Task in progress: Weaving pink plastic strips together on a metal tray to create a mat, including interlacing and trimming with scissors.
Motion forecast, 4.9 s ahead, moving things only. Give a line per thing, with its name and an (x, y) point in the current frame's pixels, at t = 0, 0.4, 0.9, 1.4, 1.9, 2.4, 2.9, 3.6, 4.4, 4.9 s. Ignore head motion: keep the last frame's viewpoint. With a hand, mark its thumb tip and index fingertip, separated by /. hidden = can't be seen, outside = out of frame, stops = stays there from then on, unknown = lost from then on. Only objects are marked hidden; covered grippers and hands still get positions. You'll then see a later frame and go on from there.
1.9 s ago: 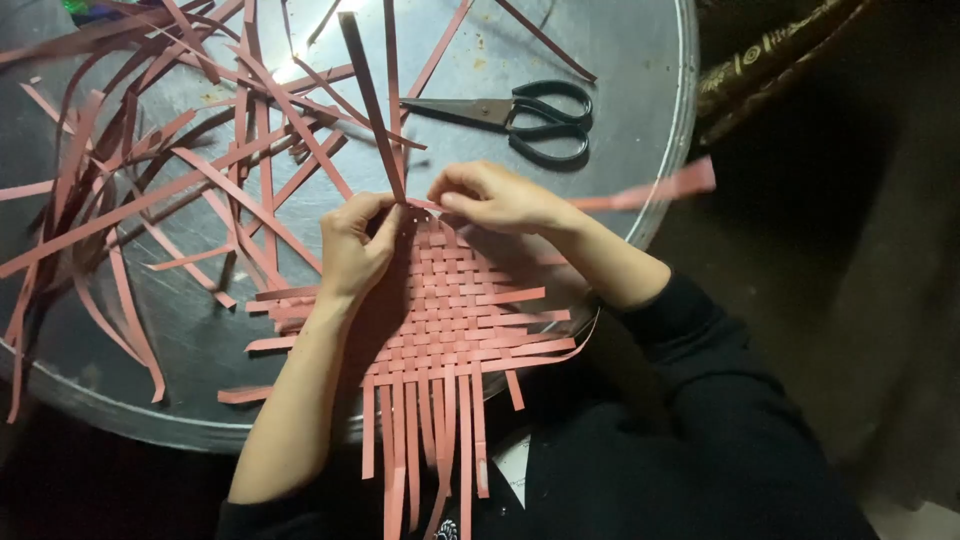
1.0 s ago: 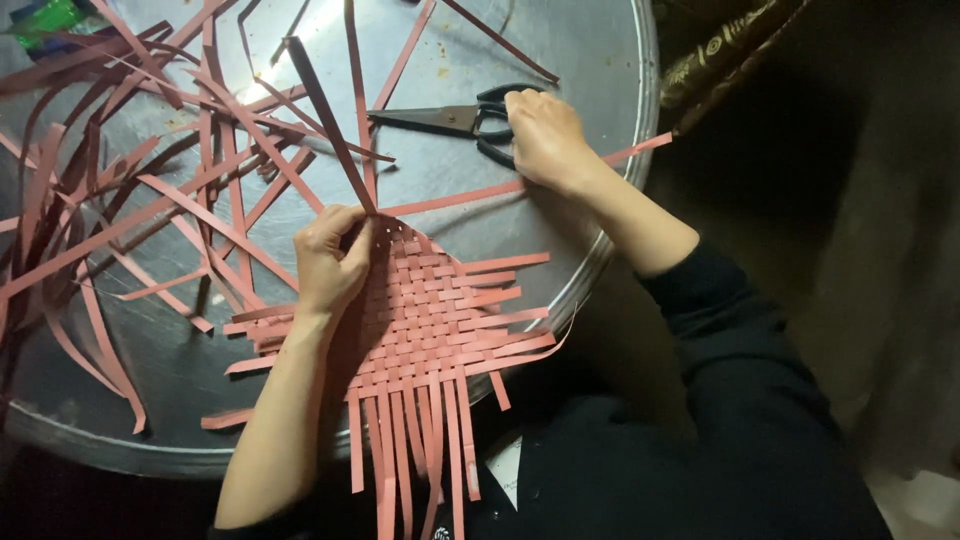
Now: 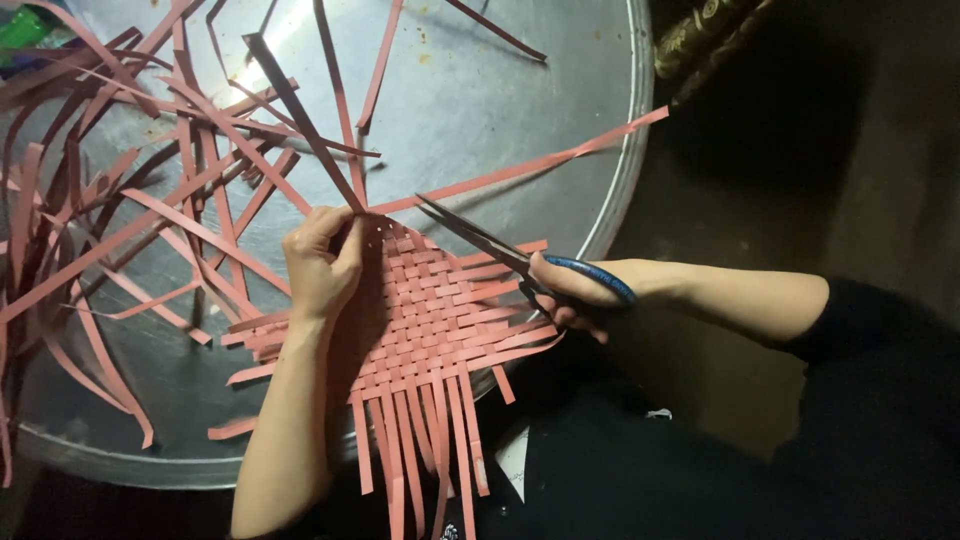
black-handled scissors: (525, 266) (509, 271) (498, 258) (478, 254) (473, 256) (470, 260) (478, 244) (416, 116) stops
pink woven mat: (413, 315) (411, 315) (410, 314) (407, 315) (406, 318) (405, 318) (405, 319) (393, 319) stops
long pink plastic strip: (540, 165) (524, 166) (520, 156) (504, 149) (496, 139) (500, 142) (480, 121) stops
right hand: (531, 248)/(550, 312) (505, 257)/(537, 315) (492, 251)/(524, 310) (484, 245)/(510, 308) (483, 250)/(493, 302) (471, 255)/(515, 313) (472, 269)/(532, 310) (431, 150)/(447, 117) (380, 215)/(374, 209) (377, 213)/(362, 211)

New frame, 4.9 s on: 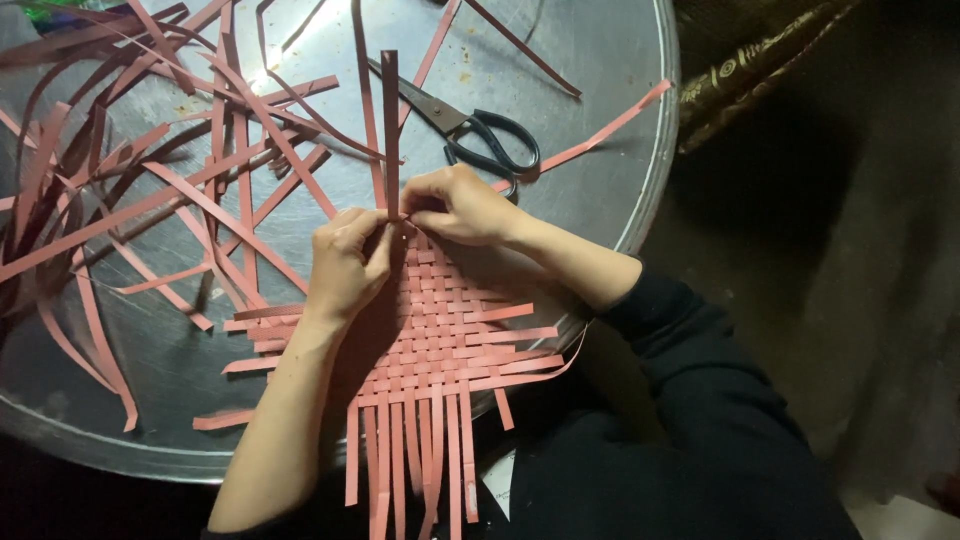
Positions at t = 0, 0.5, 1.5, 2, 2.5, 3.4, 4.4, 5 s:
left hand: (392, 222)/(401, 220) (392, 222)/(399, 223) (401, 229)/(403, 226) (401, 227)/(404, 225) (400, 228)/(404, 228) (404, 233)/(406, 230) stops
right hand: (413, 220)/(400, 216) (411, 220)/(400, 220) (421, 229)/(408, 220) (408, 229)/(408, 229) (404, 222)/(411, 226) (408, 219)/(415, 227) (422, 238)/(415, 244) (415, 238)/(408, 227)

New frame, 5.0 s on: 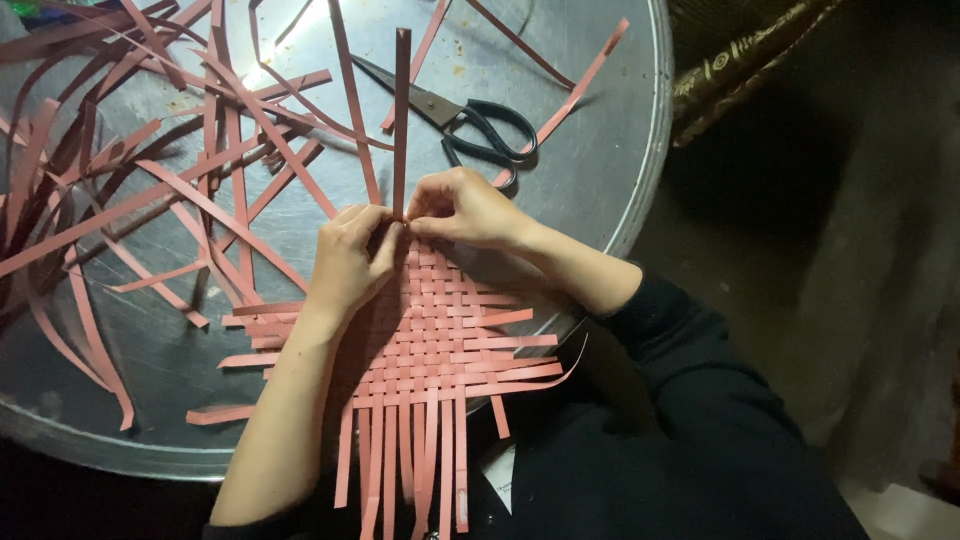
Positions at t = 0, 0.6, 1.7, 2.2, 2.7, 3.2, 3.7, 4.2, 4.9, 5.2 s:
left hand: (399, 227)/(397, 224) (400, 225)/(400, 227) (401, 225)/(406, 227) (407, 225)/(405, 225) (400, 230)/(395, 223) (401, 238)/(399, 228) (405, 243)/(401, 232) (411, 275)/(396, 239) (409, 264)/(403, 256) (412, 263)/(408, 255)
right hand: (410, 228)/(403, 218) (415, 236)/(406, 236) (411, 240)/(404, 218) (406, 235)/(401, 214) (409, 236)/(405, 220) (412, 223)/(412, 226) (414, 227)/(416, 233) (414, 232)/(416, 240) (403, 244)/(408, 246) (416, 245)/(409, 245)

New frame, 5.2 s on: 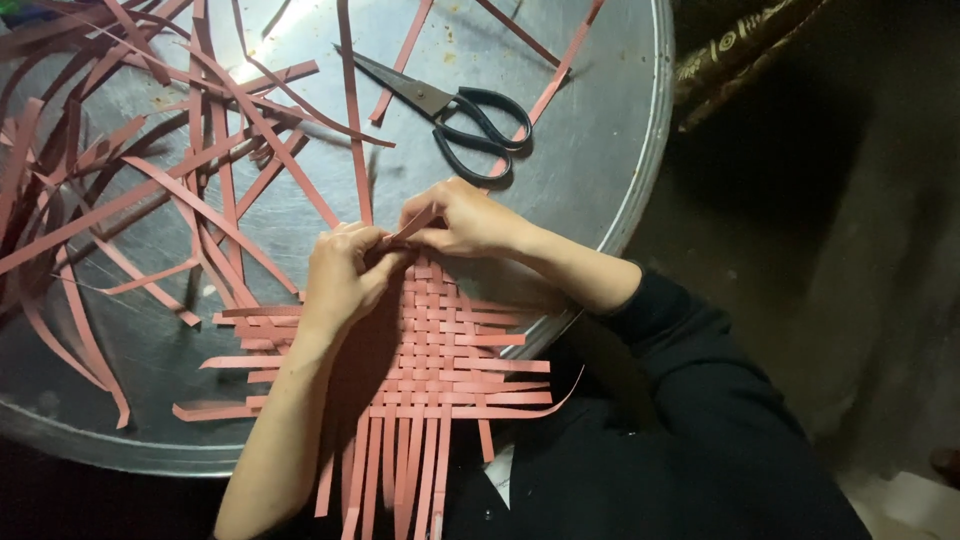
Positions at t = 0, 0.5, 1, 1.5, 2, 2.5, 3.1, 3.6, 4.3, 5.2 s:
right hand: (404, 242)/(397, 243) (393, 233)/(403, 235) (394, 230)/(400, 232) (398, 220)/(394, 226) (398, 226)/(396, 227) (403, 236)/(398, 235) (402, 240)/(397, 238) (395, 244)/(393, 245) stops

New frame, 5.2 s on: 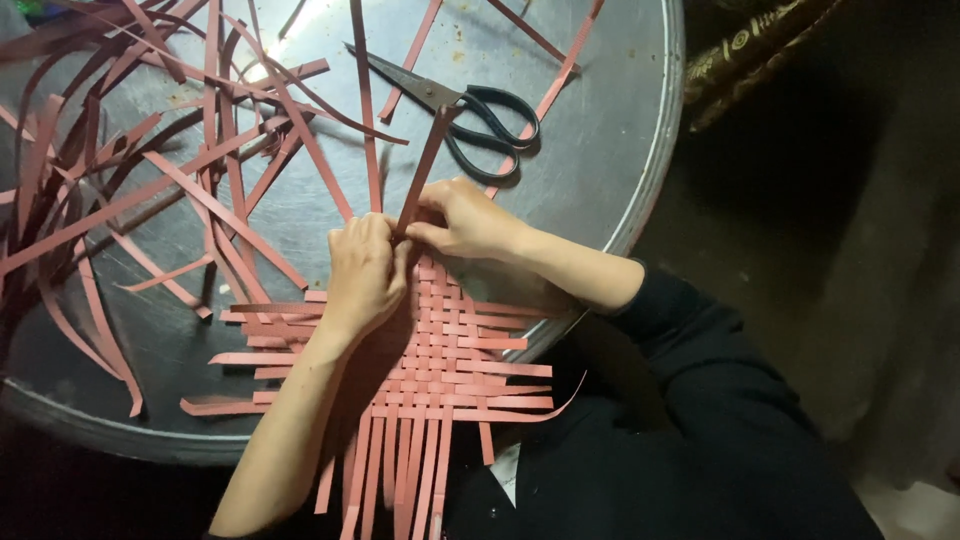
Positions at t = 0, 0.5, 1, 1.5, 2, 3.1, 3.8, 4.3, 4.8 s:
left hand: (407, 250)/(396, 239) (411, 248)/(392, 222) (411, 255)/(400, 238) (395, 223)/(399, 241) (394, 241)/(407, 236) (387, 251)/(394, 240) (392, 241)/(401, 225) (382, 244)/(395, 225) (377, 273)/(391, 248)
right hand: (406, 234)/(408, 228) (409, 232)/(402, 235) (406, 224)/(414, 227) (407, 227)/(414, 229) (408, 230)/(417, 235) (400, 238)/(407, 236) (413, 235)/(399, 233) (404, 237)/(392, 233) (398, 234)/(389, 230)

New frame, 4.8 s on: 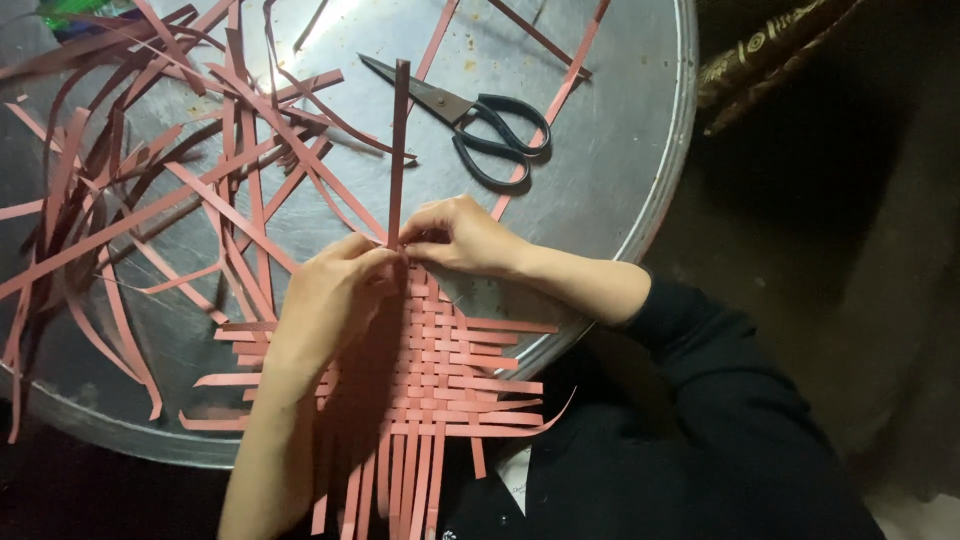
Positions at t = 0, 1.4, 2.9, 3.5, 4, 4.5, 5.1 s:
left hand: (384, 291)/(398, 266) (392, 274)/(388, 265) (402, 272)/(389, 268) (399, 273)/(393, 243) (400, 270)/(396, 245) (396, 257)/(397, 257) (382, 268)/(383, 269)
right hand: (405, 253)/(396, 249) (406, 271)/(406, 262) (408, 292)/(413, 266) (407, 267)/(416, 263) (406, 265)/(417, 270) (401, 273)/(417, 264) (399, 274)/(405, 265)

